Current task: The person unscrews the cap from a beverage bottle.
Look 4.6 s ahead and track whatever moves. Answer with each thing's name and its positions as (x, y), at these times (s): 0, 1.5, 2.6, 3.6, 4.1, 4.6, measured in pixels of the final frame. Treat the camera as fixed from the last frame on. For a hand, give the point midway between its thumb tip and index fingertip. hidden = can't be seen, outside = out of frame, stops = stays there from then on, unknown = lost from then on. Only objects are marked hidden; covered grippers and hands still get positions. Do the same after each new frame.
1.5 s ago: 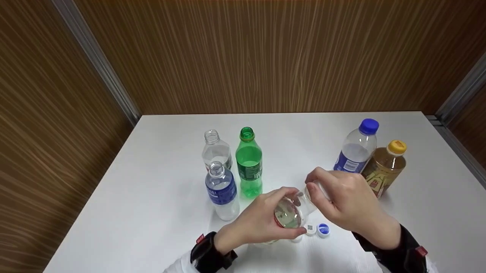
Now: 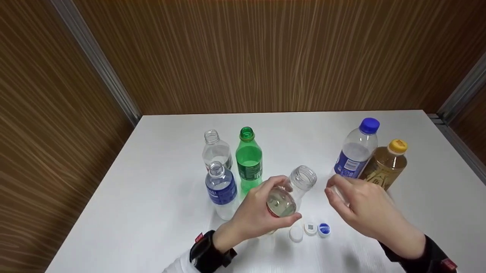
wide translucent white cap: (340, 195) (336, 227) (328, 228) stops
white cap with blue logo: (324, 229) (324, 229) (315, 229) stops
white cap with QR code: (311, 227) (311, 227) (302, 223) stops
right hand: (332, 188) (340, 230) (328, 230) (318, 188) (303, 181) (293, 176)

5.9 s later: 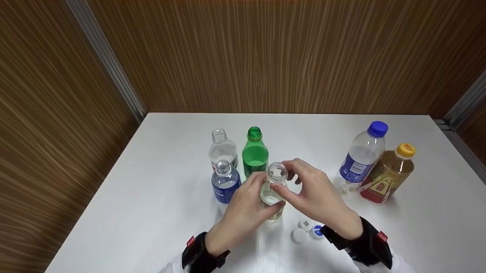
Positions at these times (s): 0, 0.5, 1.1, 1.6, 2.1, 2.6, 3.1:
left hand: (282, 187) (281, 186) (281, 186) (280, 185) (279, 184) (278, 177) (284, 180)
right hand: (279, 176) (278, 176) (277, 175) (278, 175) (277, 176) (283, 172) (315, 158)

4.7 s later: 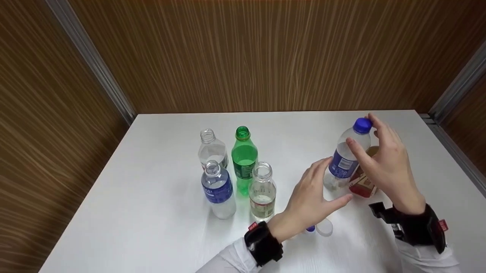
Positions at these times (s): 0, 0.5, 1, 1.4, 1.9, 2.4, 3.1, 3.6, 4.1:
clear bottle with blue barcode label: (345, 155) (344, 159) (340, 163) (334, 168) (329, 180) (324, 191) (331, 202) (331, 203) (324, 212)
blue bottle cap: (362, 125) (358, 130) (352, 134) (347, 142) (342, 151) (339, 163) (366, 179) (372, 179) (366, 186)
left hand: (345, 173) (346, 167) (339, 165) (336, 166) (335, 176) (331, 186) (337, 197) (337, 199) (330, 207)
right hand: (362, 127) (361, 126) (354, 131) (347, 139) (343, 148) (336, 160) (354, 171) (368, 172) (360, 179)

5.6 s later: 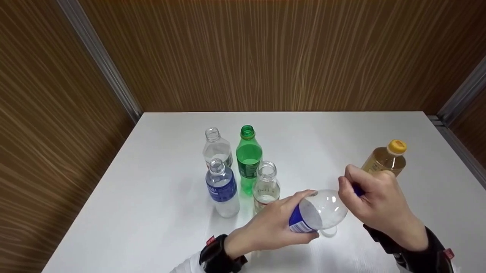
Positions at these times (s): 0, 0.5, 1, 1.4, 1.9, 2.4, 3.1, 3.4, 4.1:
blue bottle cap: (357, 189) (357, 190) (353, 185) (354, 185) (353, 184) (354, 183) (349, 180) (349, 180) (352, 182)
right hand: (352, 185) (349, 182) (343, 178) (347, 179) (343, 176) (342, 176) (338, 173) (339, 172) (341, 178)

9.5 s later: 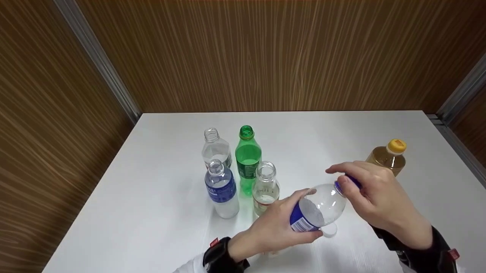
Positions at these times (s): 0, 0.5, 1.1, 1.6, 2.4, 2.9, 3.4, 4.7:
blue bottle cap: (352, 183) (355, 186) (353, 186) (348, 184) (355, 184) (358, 181) hidden (345, 220)
left hand: (322, 209) (319, 206) (322, 209) (320, 206) (318, 205) (319, 206) (318, 203) (316, 200)
right hand: (339, 174) (340, 179) (338, 178) (353, 168) (341, 179) (343, 174) (360, 168) (344, 222)

